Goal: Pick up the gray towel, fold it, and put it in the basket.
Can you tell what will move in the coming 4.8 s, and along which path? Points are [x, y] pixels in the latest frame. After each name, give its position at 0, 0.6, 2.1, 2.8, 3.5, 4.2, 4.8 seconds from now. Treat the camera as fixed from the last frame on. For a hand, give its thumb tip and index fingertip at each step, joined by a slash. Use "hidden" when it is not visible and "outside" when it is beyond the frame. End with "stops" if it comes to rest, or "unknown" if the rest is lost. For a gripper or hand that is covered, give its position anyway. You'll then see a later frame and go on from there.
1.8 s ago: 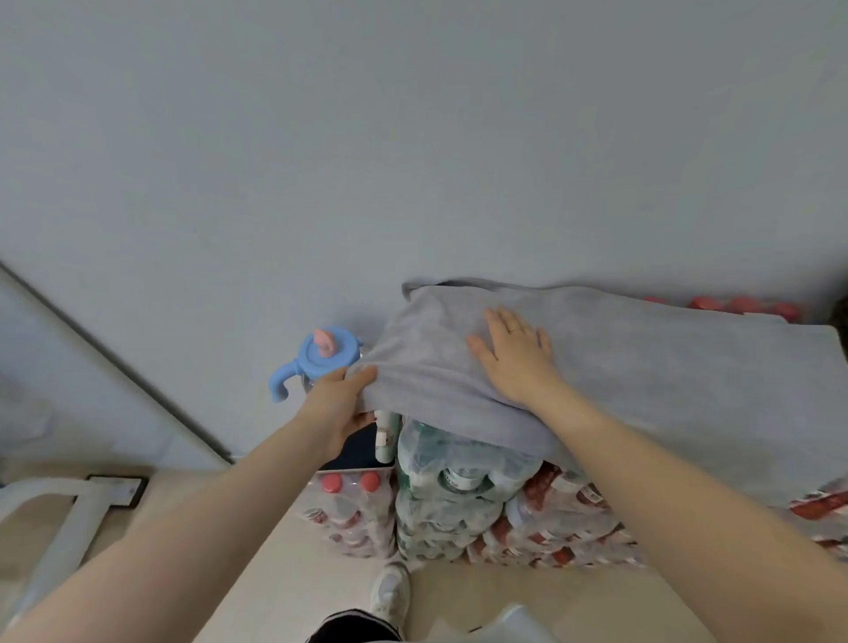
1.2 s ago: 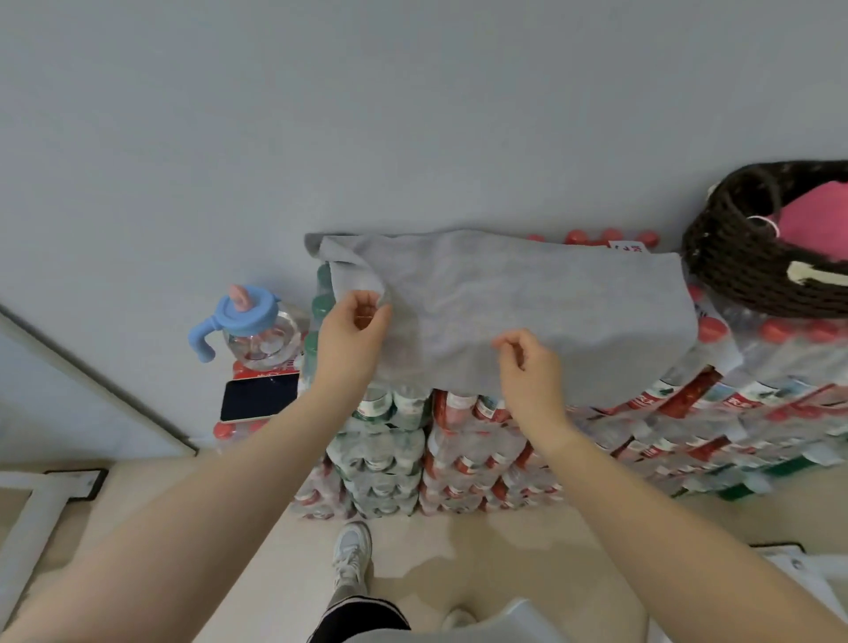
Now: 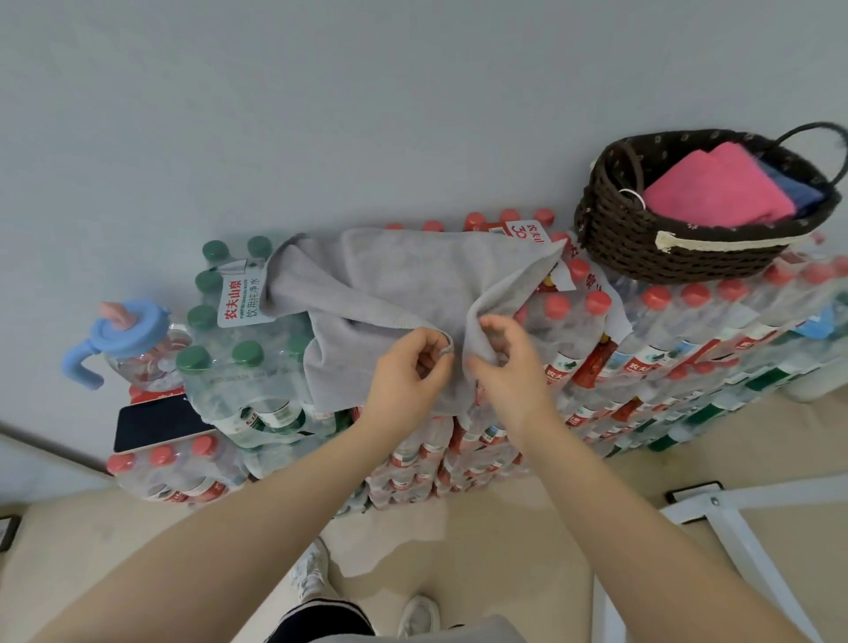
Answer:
gray towel: [411, 294] [406, 294] [400, 309] outside [403, 511] [448, 303] [448, 297]
left hand: [448, 350]/[452, 355] [426, 342]/[427, 353] [432, 349]/[444, 361] [98, 594]/[108, 626] [228, 447]/[258, 433] [320, 233]/[334, 230] [339, 203]/[326, 218]
right hand: [466, 354]/[468, 321] [460, 349]/[467, 349] [453, 377]/[446, 345] [533, 576]/[518, 562] [581, 430]/[563, 437] [534, 213]/[534, 208] [508, 187]/[530, 186]

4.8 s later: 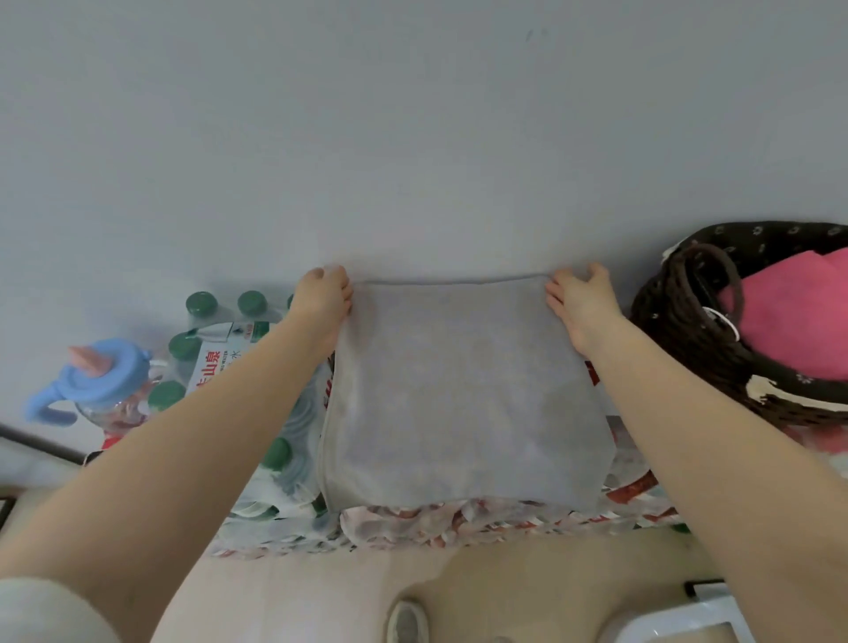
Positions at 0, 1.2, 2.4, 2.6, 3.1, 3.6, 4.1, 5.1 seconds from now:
gray towel: [464, 394] [458, 441] [471, 384] [473, 380] [476, 375] [470, 377] [483, 374] [411, 371]
left hand: [347, 270]/[333, 277] [314, 502]/[334, 513] [362, 310]/[370, 336] [356, 300]/[357, 326] [374, 330]/[375, 294] [445, 409]/[415, 313] [493, 377]/[471, 309] [398, 347]/[407, 305]
right hand: [555, 270]/[582, 265] [636, 491]/[630, 488] [570, 325]/[562, 339] [576, 318]/[566, 336] [560, 309]/[571, 292] [521, 358]/[543, 318] [558, 374]/[574, 365] [420, 342]/[444, 333]

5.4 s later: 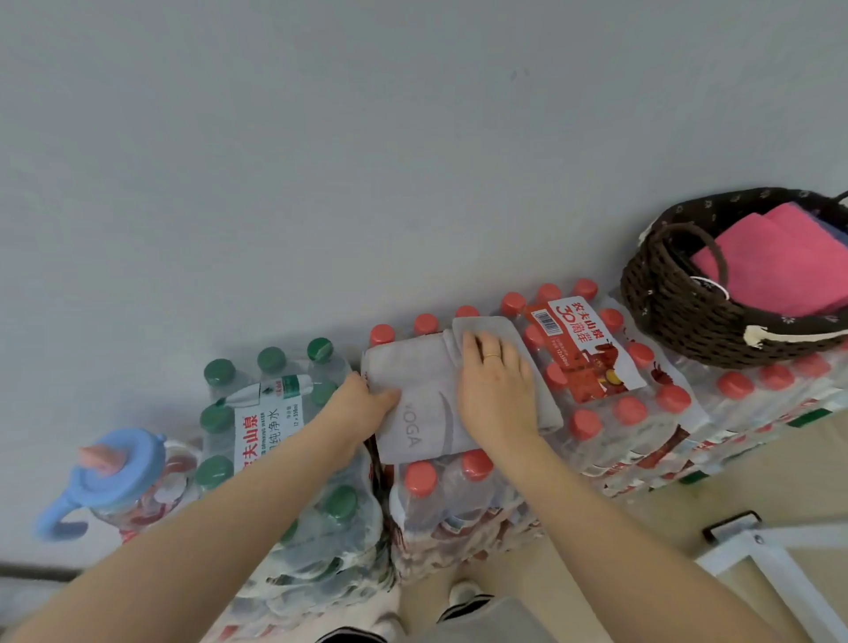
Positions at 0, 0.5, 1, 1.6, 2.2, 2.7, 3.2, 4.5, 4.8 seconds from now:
gray towel: [448, 391] [449, 379] [494, 369] [499, 361] [496, 373] [496, 363] [700, 278] [760, 267] [747, 264]
left hand: [396, 385]/[378, 376] [417, 360]/[408, 341] [519, 335]/[516, 332] [529, 376]/[522, 339] [498, 430]/[497, 324] [463, 384]/[498, 328] [643, 238]/[652, 232] [700, 255]/[689, 258] [696, 285]/[702, 253]
right hand: [452, 388]/[471, 342] [447, 363]/[464, 328] [525, 311]/[473, 345] [527, 370]/[525, 314] [525, 422]/[499, 362] [504, 404]/[514, 371] [777, 255]/[784, 238] [751, 282]/[733, 258] [734, 311]/[693, 264]

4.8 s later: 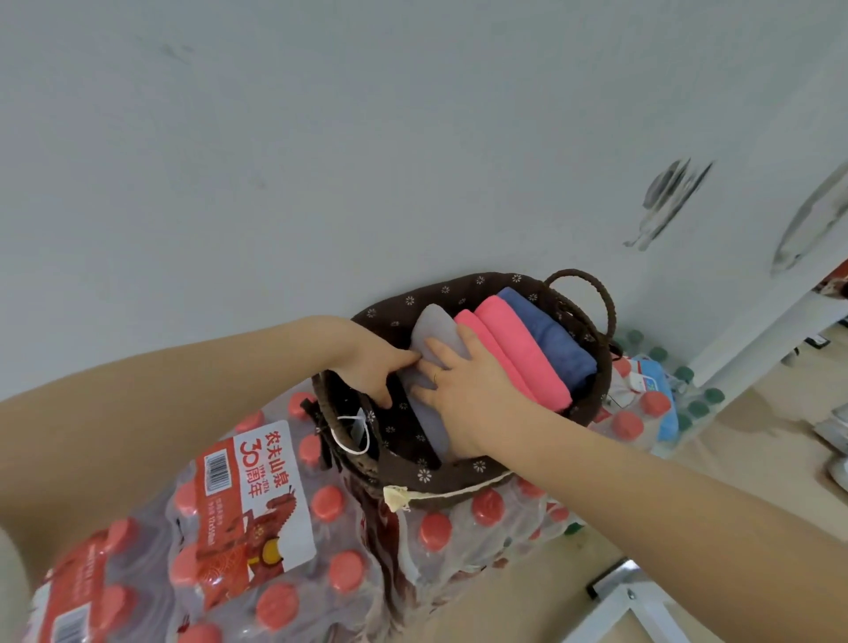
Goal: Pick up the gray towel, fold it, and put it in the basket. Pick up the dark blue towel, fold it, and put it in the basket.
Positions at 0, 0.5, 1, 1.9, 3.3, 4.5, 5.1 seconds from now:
left hand: [392, 402]/[421, 351] [385, 328]/[401, 328] outside unknown
right hand: [437, 429]/[400, 371] [398, 389]/[418, 374] outside unknown

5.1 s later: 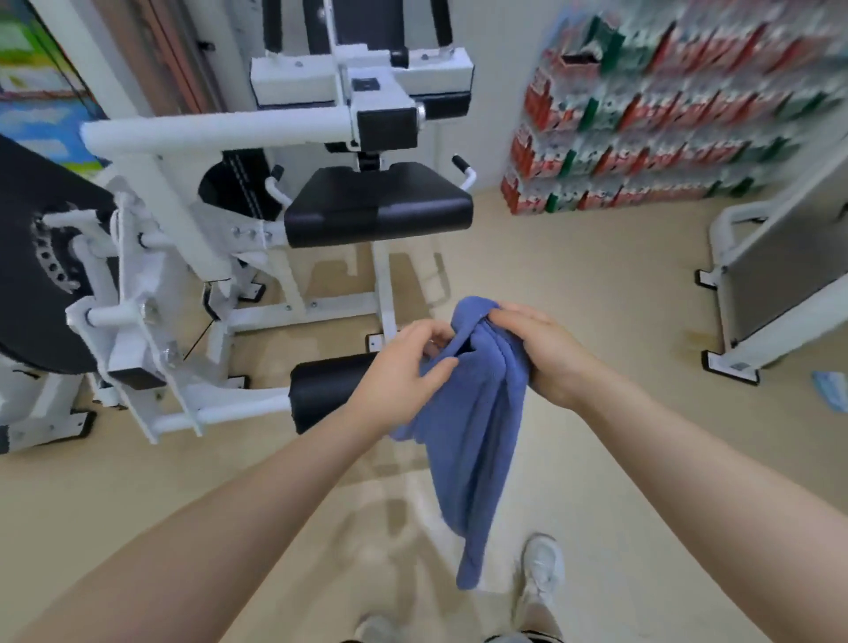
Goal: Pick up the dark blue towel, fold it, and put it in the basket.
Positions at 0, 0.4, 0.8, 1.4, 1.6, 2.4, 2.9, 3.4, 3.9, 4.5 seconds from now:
dark blue towel: [474, 411] [692, 359] [777, 339] [756, 185] [721, 147] [725, 75] [713, 37] outside [670, 43] [674, 40]
left hand: [453, 355]/[459, 341] [723, 273]/[736, 280] [846, 237]/[847, 246] [828, 84]/[833, 83] [813, 64]/[815, 66] outside outside outside outside outside
right hand: [484, 314]/[474, 326] [791, 316]/[786, 300] outside [844, 125]/[843, 125] [820, 93]/[813, 91] [769, 14]/[766, 16] outside outside outside outside

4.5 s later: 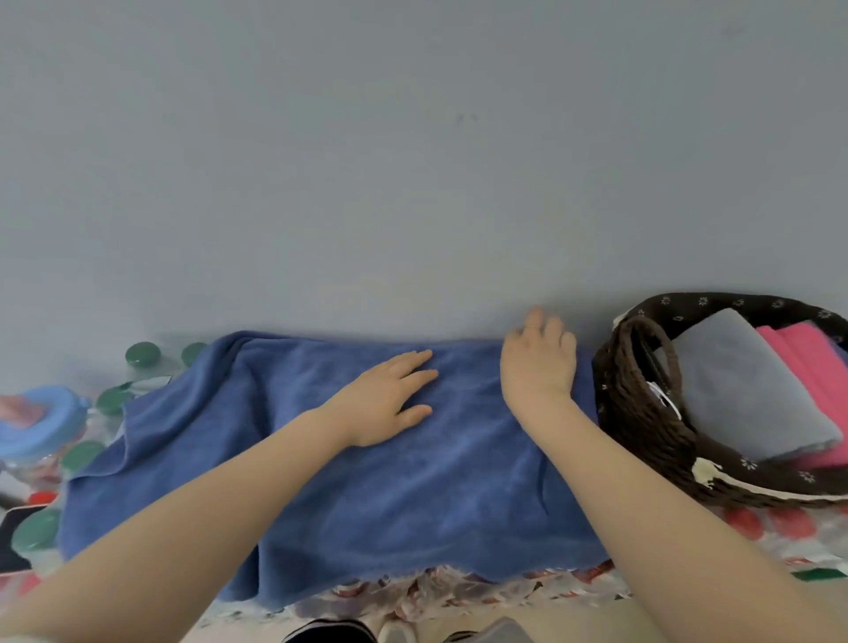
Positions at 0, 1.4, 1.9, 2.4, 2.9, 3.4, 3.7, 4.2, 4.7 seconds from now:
dark blue towel: [384, 464] [255, 463] [283, 483] [330, 528] [427, 501] [370, 501] [357, 500] [354, 498] [356, 506]
left hand: [431, 399]/[439, 361] [55, 404]/[74, 435] [10, 534]/outside [194, 513]/[208, 504] [379, 547]/[374, 550] [413, 547]/[429, 570] [397, 550]/[411, 576] [385, 556]/[406, 550] [398, 569]/[409, 565]
right hand: [523, 349]/[522, 334] [86, 364]/[89, 304] [137, 444]/[149, 392] [417, 515]/[437, 455] [571, 554]/[559, 551] [439, 556]/[439, 554] [425, 550]/[417, 537] [411, 561]/[397, 535] [408, 580]/[411, 508]

